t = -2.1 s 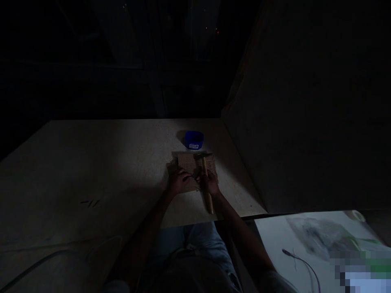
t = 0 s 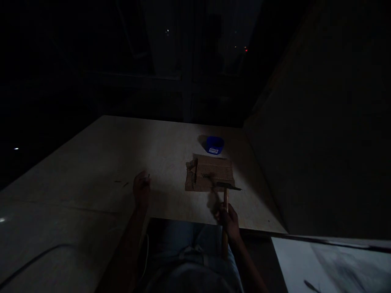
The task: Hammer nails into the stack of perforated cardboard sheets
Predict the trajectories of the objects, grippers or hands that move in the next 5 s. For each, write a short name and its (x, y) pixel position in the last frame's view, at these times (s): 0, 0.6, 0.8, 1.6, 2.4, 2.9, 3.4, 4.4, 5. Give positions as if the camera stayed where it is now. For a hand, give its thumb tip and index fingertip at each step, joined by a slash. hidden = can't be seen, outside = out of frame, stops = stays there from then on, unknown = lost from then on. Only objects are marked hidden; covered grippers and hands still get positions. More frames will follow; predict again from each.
wooden-handled hammer: (225, 207) (230, 205) (230, 206) (229, 204) (225, 201) (215, 191) (211, 191) (220, 191) (220, 192)
small dark nail: (147, 178) (203, 175) (205, 175) (205, 174) (204, 175) hidden hidden hidden hidden
left hand: (150, 180)/(146, 175) (200, 176)/(195, 175) (202, 177)/(200, 176) (203, 176)/(203, 174) (202, 178)/(203, 177) (200, 180)/(202, 173) (201, 180)/(202, 172) unknown
right hand: (222, 207)/(220, 209) (227, 204)/(224, 207) (227, 204)/(223, 208) (226, 203)/(223, 206) (221, 201)/(218, 203) (211, 193)/(208, 193) (208, 194)/(206, 194) (216, 192)/(214, 195) (218, 193)/(214, 193)

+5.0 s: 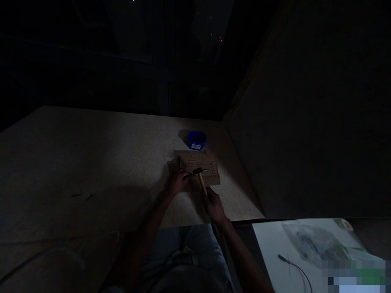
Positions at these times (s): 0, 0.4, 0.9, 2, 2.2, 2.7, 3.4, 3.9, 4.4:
wooden-handled hammer: (205, 191) (201, 190) (204, 193) (220, 203) stops
small dark nail: (89, 197) (89, 197) (89, 197) (89, 197) (89, 197) (87, 202) (149, 185) (188, 174) (183, 172)
left hand: (188, 177)/(190, 176) (189, 177)/(189, 178) (188, 177)/(190, 176) (88, 204)/(77, 200) (70, 212)/(63, 207) (85, 207)/(87, 204) (119, 185)/(121, 179) (190, 175)/(188, 174) (183, 174)/(184, 172)
right hand: (203, 194)/(199, 193) (199, 194)/(196, 193) (201, 196)/(198, 196) (215, 203)/(214, 202) stops

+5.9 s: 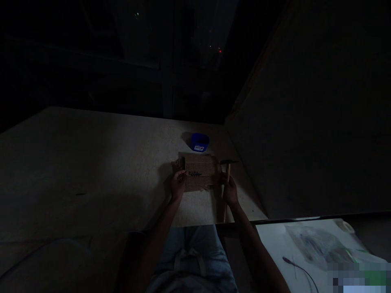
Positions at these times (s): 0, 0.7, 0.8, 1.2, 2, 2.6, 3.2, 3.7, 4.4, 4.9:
wooden-handled hammer: (227, 181) (232, 180) (229, 182) (226, 184) (224, 192) (225, 194) (223, 203) (199, 207) (200, 207) (206, 204)
stack of perforated cardboard sheets: (199, 172) (204, 171) (203, 171) (200, 173) (194, 181) stops
small dark nail: (186, 173) (192, 169) (191, 170) (189, 174) (183, 184) (184, 186) (186, 186) hidden hidden hidden
left hand: (188, 172)/(185, 172) (193, 168)/(190, 167) (193, 169)/(190, 169) (190, 173)/(187, 173) (184, 183)/(183, 183) (184, 188)/(185, 186) (184, 188)/(185, 186) (183, 190)/(184, 181) (183, 189)/(185, 187) (185, 188)/(187, 183)
right hand: (224, 178)/(222, 175) (228, 176)/(225, 174) (227, 178)/(224, 175) (224, 179)/(222, 177) (221, 188)/(219, 183) (221, 188)/(220, 184) (217, 200)/(214, 197) (195, 210)/(194, 211) (197, 208)/(194, 205) (202, 206)/(201, 209)

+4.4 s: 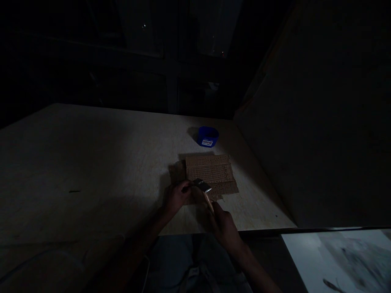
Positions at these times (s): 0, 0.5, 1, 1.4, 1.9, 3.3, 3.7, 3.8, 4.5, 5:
wooden-handled hammer: (211, 208) (218, 205) (222, 183) (225, 184) (238, 192) (244, 211) (243, 212) (242, 212) (239, 212) (234, 208)
small dark nail: (75, 191) (75, 191) (75, 191) (75, 191) (75, 191) (82, 195) (108, 180) (124, 176) (189, 175) (194, 175)
left hand: (190, 188)/(193, 185) (192, 187)/(194, 180) (196, 183)/(197, 181) (196, 184)/(198, 180) (186, 184)/(186, 170) (77, 202)/(83, 202) (105, 185)/(108, 186) (121, 181)/(125, 181) (186, 179)/(190, 177) (191, 177)/(196, 173)
right hand: (207, 210)/(204, 206) (214, 208)/(212, 211) (215, 178)/(217, 183) (221, 178)/(222, 184) (232, 186)/(231, 189) (239, 204)/(240, 209) (238, 205)/(239, 209) (237, 206)/(236, 208) (233, 205)/(231, 206) (229, 203)/(227, 204)

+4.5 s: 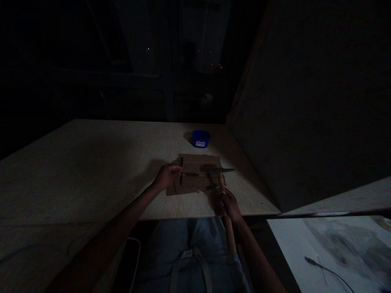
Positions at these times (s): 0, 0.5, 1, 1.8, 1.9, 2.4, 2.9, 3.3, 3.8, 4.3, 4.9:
wooden-handled hammer: (224, 198) (221, 195) (221, 195) (213, 196) (209, 194) (198, 189) (197, 191) (201, 189) (209, 191) (215, 193) (210, 187)
left hand: (180, 173)/(183, 171) (184, 172)/(189, 169) (185, 174)/(188, 170) (184, 177)/(187, 175) (185, 178)/(187, 175) (183, 178)/(185, 175) (182, 178)/(185, 172) (184, 178)/(185, 172) (185, 177)/(186, 174) (182, 177)/(184, 172) (185, 182)/(183, 181)
right hand: (219, 192)/(219, 194) (216, 190)/(216, 194) (215, 190)/(216, 193) (208, 194)/(207, 196) (204, 195)/(204, 198) (194, 192)/(193, 194) (195, 194)/(193, 196) (197, 191)/(196, 194) (205, 189)/(204, 192) (211, 191)/(209, 195) (204, 185)/(203, 189)

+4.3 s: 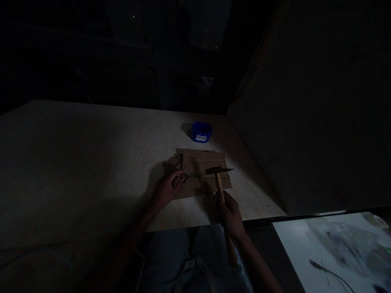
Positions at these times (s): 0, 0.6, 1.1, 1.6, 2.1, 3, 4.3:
wooden-handled hammer: (222, 200) (218, 195) (227, 198) (229, 198) (228, 187) (208, 191) (207, 191)
left hand: (182, 180)/(184, 173) (185, 184)/(183, 183) (180, 184)/(182, 182) (174, 170)/(175, 172) (191, 178)/(192, 177) (190, 177)/(186, 182) (188, 178)/(188, 182)
right hand: (218, 198)/(215, 201) (211, 193)/(209, 197) (222, 195)/(218, 195) (223, 194)/(220, 194) (220, 182)/(219, 187) (206, 196)/(202, 197) (206, 198)/(202, 197)

